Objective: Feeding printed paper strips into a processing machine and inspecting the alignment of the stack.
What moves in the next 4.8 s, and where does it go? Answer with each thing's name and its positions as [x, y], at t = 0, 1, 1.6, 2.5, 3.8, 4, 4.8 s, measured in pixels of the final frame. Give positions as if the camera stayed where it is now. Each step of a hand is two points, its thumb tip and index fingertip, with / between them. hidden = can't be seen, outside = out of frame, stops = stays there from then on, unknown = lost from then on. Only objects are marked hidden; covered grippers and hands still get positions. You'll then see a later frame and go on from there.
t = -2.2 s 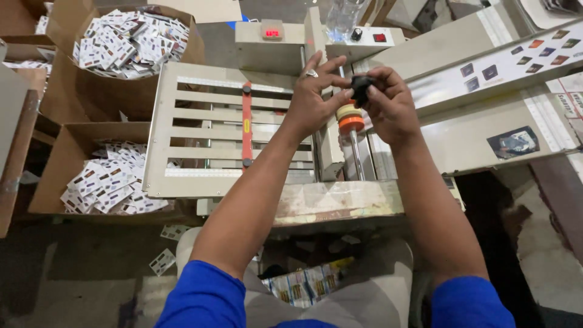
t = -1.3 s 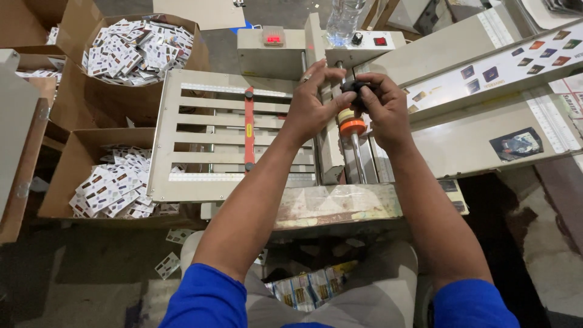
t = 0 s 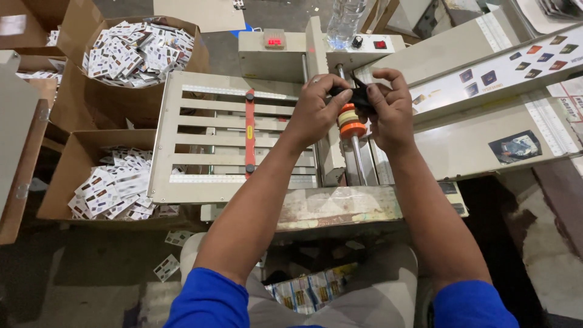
small black cloth: [359, 94] [361, 90] [370, 109] [370, 115] [365, 119] stops
left hand: [350, 93]/[351, 90] [352, 89]/[344, 92] [339, 80]/[329, 90] [345, 94]/[344, 82] [345, 106]/[337, 71] [345, 105]/[337, 73] [346, 106]/[341, 77]
right hand: [374, 85]/[376, 77] [368, 93]/[367, 82] [369, 115]/[366, 103] [372, 120]/[365, 108] [368, 125]/[362, 116] stops

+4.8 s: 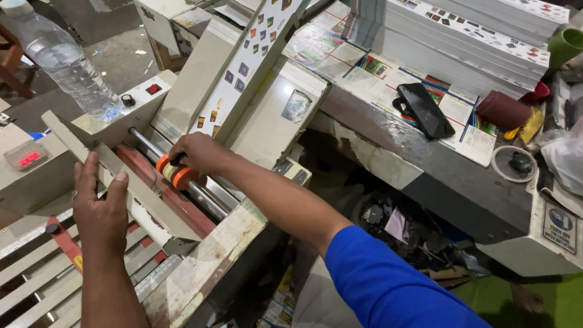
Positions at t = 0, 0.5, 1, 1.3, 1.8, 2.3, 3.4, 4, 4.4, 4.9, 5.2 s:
small black cloth: [177, 158] [175, 160] [173, 156] [171, 157] [165, 153] [162, 143] [170, 161] stops
left hand: [121, 179]/[96, 155] [116, 176]/[83, 156] stops
right hand: [188, 160]/[171, 158] [178, 164]/[169, 162] [179, 161]/[166, 155] [176, 162]/[162, 157] [171, 154]/[158, 153] [168, 143]/[156, 143] [175, 162]/[163, 158] stops

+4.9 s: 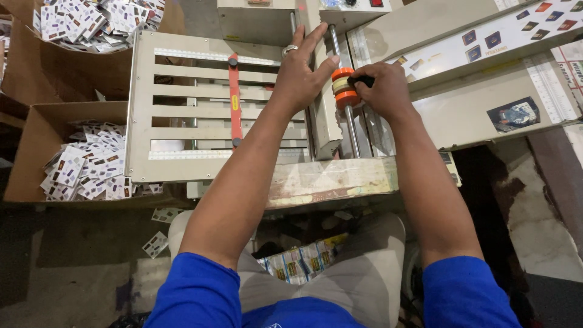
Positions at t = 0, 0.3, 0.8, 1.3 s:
small black cloth: [360, 81] [360, 81] [371, 68] [360, 81]
right hand: [362, 86]/[355, 76] [362, 85]/[356, 76] [375, 71]/[368, 68] [361, 84]/[355, 78]

